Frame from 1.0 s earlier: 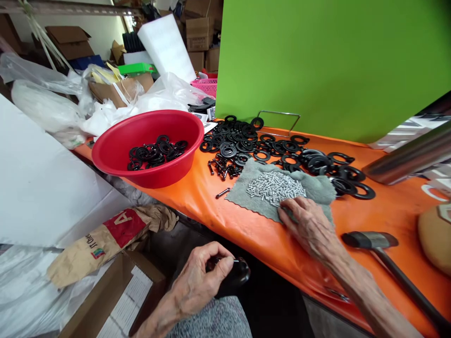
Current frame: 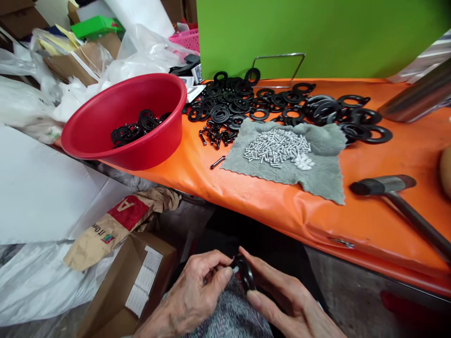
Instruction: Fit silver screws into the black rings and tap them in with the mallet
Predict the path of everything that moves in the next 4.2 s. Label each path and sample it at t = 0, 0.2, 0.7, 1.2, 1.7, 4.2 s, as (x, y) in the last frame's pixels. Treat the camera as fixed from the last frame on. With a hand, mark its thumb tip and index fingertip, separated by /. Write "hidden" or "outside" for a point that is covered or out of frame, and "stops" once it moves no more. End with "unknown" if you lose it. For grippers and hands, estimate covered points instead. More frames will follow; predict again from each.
black plastic ring: (244, 274) (246, 281) (240, 286) (248, 239) (254, 194) (273, 199)
left hand: (231, 268)/(236, 276) (231, 276)/(235, 280) (228, 280)/(238, 290) (241, 226)/(242, 231) (259, 175)/(255, 188) (266, 207)/(277, 192)
right hand: (249, 295)/(243, 252) (256, 305)/(247, 260) (240, 296)/(234, 258) (263, 250)/(253, 222) (284, 165)/(278, 171) (273, 188)/(278, 199)

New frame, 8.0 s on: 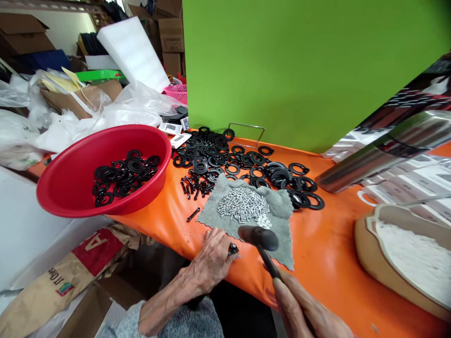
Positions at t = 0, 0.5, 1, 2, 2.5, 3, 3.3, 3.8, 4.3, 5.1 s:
black plastic ring: (231, 250) (196, 211) (128, 167) hidden hidden hidden hidden hidden hidden hidden
black plastic ring: hidden hidden hidden (260, 171) (239, 251) (236, 254) stops
short black pin: (193, 215) (193, 215) (193, 215) (193, 215) (193, 215) (195, 210) (210, 229) (227, 240) (234, 245) (236, 252)
left hand: (236, 252)/(237, 250) (205, 212)/(206, 208) (145, 166)/(143, 153) (227, 167)/(227, 161) (241, 238)/(247, 240) (192, 213)/(194, 215) (209, 230)/(209, 235) (232, 243)/(228, 248) (238, 246)/(237, 254) (239, 254)/(239, 258)

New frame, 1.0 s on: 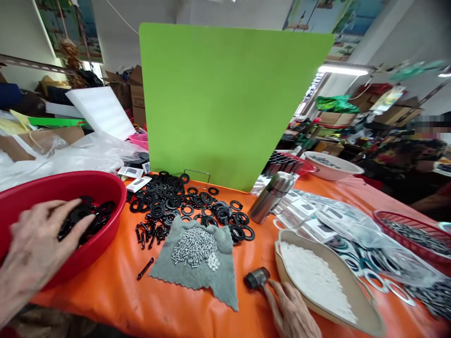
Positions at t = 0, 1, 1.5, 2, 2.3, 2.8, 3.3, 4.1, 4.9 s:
black plastic ring: hidden (209, 211) (187, 301) (185, 306) stops
short black pin: (145, 269) (145, 269) (145, 269) (150, 260) (161, 281) (174, 290) (180, 294) (184, 303) (181, 309)
left hand: (95, 219)/(95, 205) (183, 209)/(183, 203) (190, 285)/(197, 286) (146, 265)/(148, 266) (160, 283)/(160, 289) (177, 293)/(176, 301) (181, 294)/(184, 305) (185, 305)/(188, 310) (180, 311)/(187, 307)

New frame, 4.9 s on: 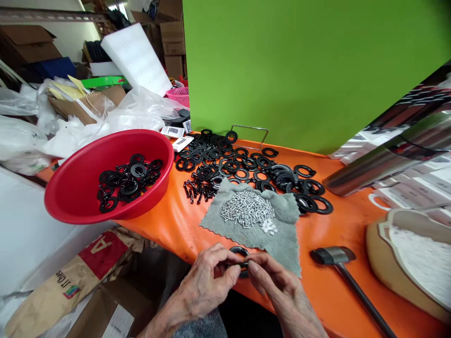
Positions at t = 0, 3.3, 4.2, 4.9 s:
short black pin: (238, 265) (239, 262) (230, 254) (232, 250)
left hand: (237, 267)/(243, 264) (233, 260)/(239, 271) (232, 254)/(229, 263) (233, 254)/(236, 253)

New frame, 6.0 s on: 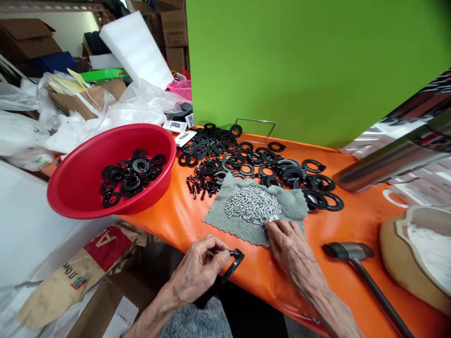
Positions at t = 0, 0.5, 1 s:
short black pin: (230, 253) (217, 254) (218, 255)
small silver screw: hidden (251, 254) (238, 262)
right hand: (269, 229)/(260, 226) (257, 257)/(256, 263) (241, 263)/(244, 272)

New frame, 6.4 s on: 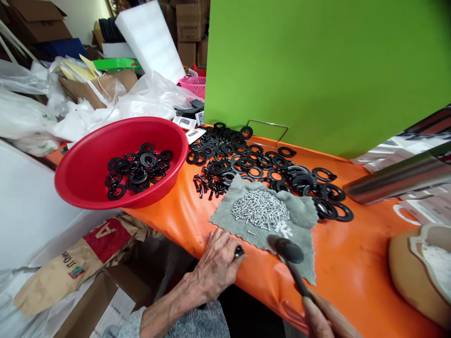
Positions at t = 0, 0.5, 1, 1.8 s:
black plastic ring: (237, 252) (237, 251) (239, 259) (242, 263)
left hand: (240, 252)/(242, 254) (242, 263)/(247, 237) (233, 247)/(236, 252) (237, 250)/(238, 256)

